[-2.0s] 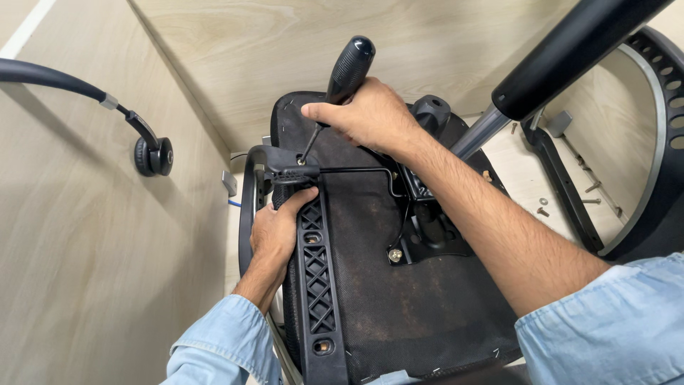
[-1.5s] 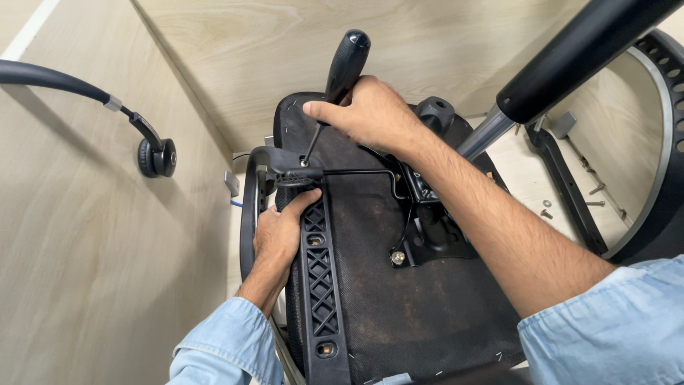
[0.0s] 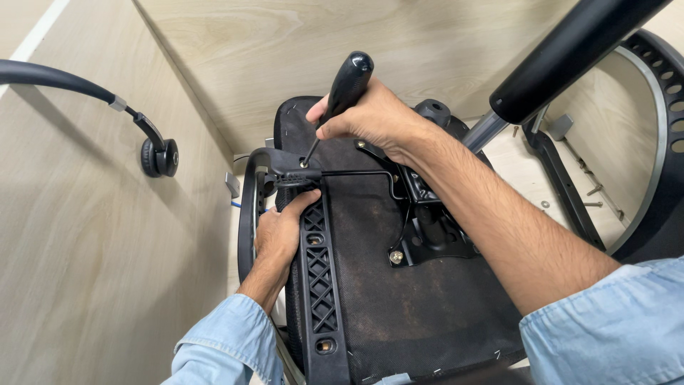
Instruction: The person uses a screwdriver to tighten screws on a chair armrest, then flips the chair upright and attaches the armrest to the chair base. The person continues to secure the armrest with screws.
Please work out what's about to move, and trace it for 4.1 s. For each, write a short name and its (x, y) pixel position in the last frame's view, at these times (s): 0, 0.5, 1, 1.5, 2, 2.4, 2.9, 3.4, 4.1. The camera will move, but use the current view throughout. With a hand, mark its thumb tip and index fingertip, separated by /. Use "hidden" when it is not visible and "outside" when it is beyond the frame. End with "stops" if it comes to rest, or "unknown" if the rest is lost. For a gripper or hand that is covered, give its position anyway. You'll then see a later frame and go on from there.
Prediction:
right hand: (317, 134)/(314, 120) (319, 135)/(321, 118) (317, 129)/(336, 129) (313, 128)/(338, 136) (314, 126)/(345, 137) (322, 140)/(323, 121) (323, 135)/(325, 124) (315, 130)/(337, 132) (320, 135)/(326, 121)

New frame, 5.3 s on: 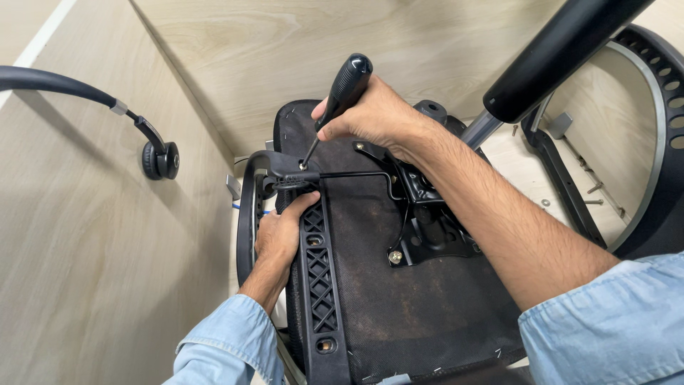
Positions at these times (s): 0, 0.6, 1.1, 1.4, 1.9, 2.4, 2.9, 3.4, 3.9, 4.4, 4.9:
black-handled screwdriver: (340, 99) (335, 102) (338, 104) (339, 95) (341, 97) (342, 97) (336, 97) (335, 96) (336, 103) (340, 85) (340, 81)
right hand: (318, 137)/(319, 117) (317, 140)/(315, 122) (315, 139)/(314, 126) (312, 127)/(339, 133) (315, 126)/(339, 134) (309, 123)/(328, 123) (313, 132)/(333, 131) (311, 125)/(334, 131) (316, 142)/(311, 129) (320, 125)/(328, 115) (315, 118)/(340, 118)

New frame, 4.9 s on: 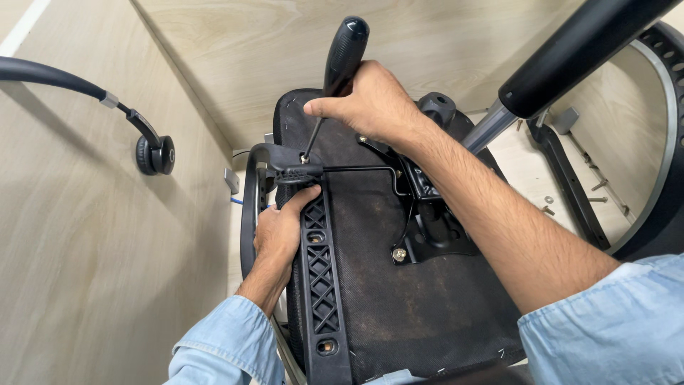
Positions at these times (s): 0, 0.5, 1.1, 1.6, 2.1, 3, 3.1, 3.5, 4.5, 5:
right hand: (313, 112)/(339, 113) (312, 106)/(345, 120) (314, 124)/(316, 108) (315, 126)/(310, 107) (308, 119)/(333, 123) (310, 126)/(312, 109) (309, 124)/(311, 109) (303, 111)/(328, 112) (312, 125)/(309, 109) (312, 117)/(330, 113)

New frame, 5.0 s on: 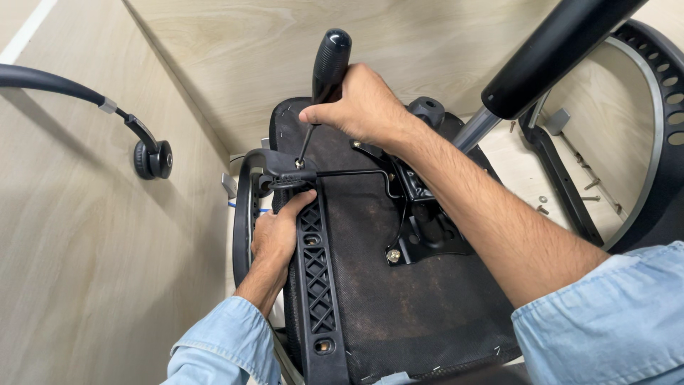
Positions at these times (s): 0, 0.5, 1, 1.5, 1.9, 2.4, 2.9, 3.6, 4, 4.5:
black-handled screwdriver: (325, 83) (330, 84) (330, 92) (332, 91) (319, 85) (330, 84) (346, 49) (310, 148) (308, 148) (311, 134)
right hand: (310, 120)/(328, 117) (309, 116)/(336, 122) (305, 124)/(336, 130) (303, 114)/(326, 117) (300, 112)/(329, 120) (308, 107)/(335, 118) (325, 66)/(331, 78) (302, 164)/(314, 163) (301, 166)/(320, 162) (303, 155)/(314, 155)

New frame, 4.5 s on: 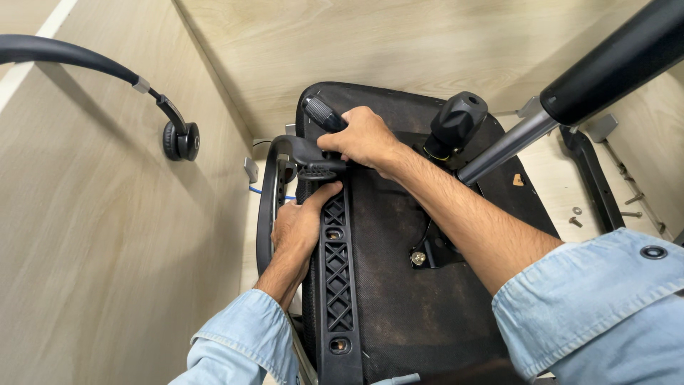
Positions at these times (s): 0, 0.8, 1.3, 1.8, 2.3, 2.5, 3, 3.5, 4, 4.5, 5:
black-handled screwdriver: (336, 125) (420, 189) (570, 215) (553, 148) (545, 172) (543, 176) hidden hidden hidden (553, 150) (490, 253)
black plastic loop armrest: (324, 251) (321, 249) (320, 248) (319, 248) (317, 251) (308, 250) (292, 215) (309, 237) (329, 244) (329, 244) (344, 247)
black office chair seat with column and wheeled base: (435, 229) (435, 229) (435, 229) (436, 228) (441, 230) (440, 231) (523, 199) (494, 224) (477, 219) (517, 215) (517, 215)
left hand: (337, 189)/(324, 212) (333, 190)/(321, 213) (331, 190)/(314, 214) (332, 190)/(316, 215) (330, 197)/(330, 218) (318, 187)/(305, 219) (283, 151)/(292, 168) (331, 171)/(330, 188) (353, 182)/(346, 194) (355, 179)/(355, 185) (392, 183)/(369, 202)
right hand: (327, 147)/(337, 147) (388, 180)/(406, 187) (532, 190)/(551, 206) (540, 73)/(629, 75) (564, 68)/(605, 52) (570, 69)/(594, 63) (575, 67)/(580, 70) (576, 57)/(594, 59) (573, 36)/(619, 34) (506, 126)/(531, 130) (446, 235)/(461, 249)

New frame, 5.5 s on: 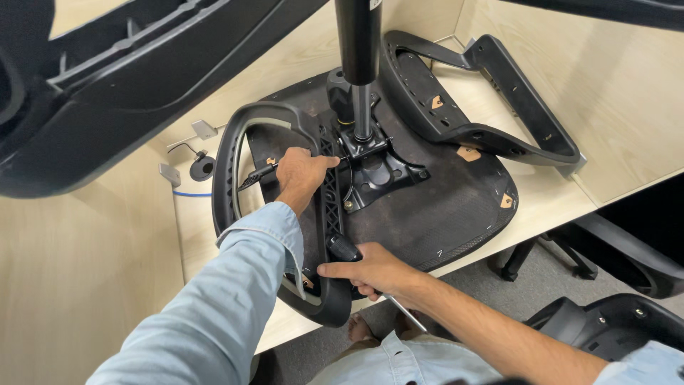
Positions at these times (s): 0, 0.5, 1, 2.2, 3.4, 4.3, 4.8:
black-handled screwdriver: (363, 267) (417, 218) (441, 195) (453, 161) (420, 218) (464, 159) (447, 189)
black plastic loop armrest: (297, 212) (334, 185) (331, 186) (331, 186) (331, 186) (331, 186) (322, 187)
bunch of metal screws: hidden (327, 190) (338, 182) (332, 146) hidden (440, 148) (440, 148)
left hand: (336, 161)/(318, 170) (333, 166)/(343, 172) (340, 153)/(342, 158) (335, 126)/(342, 124) (390, 183)/(398, 189) (324, 174)/(330, 172) (249, 217)/(217, 223)
right hand: (318, 270)/(346, 279) (376, 182)/(395, 193) (423, 163)/(424, 172) (442, 125)/(439, 135) (408, 193)/(397, 199) (461, 140)/(455, 139) (414, 175)/(415, 187)

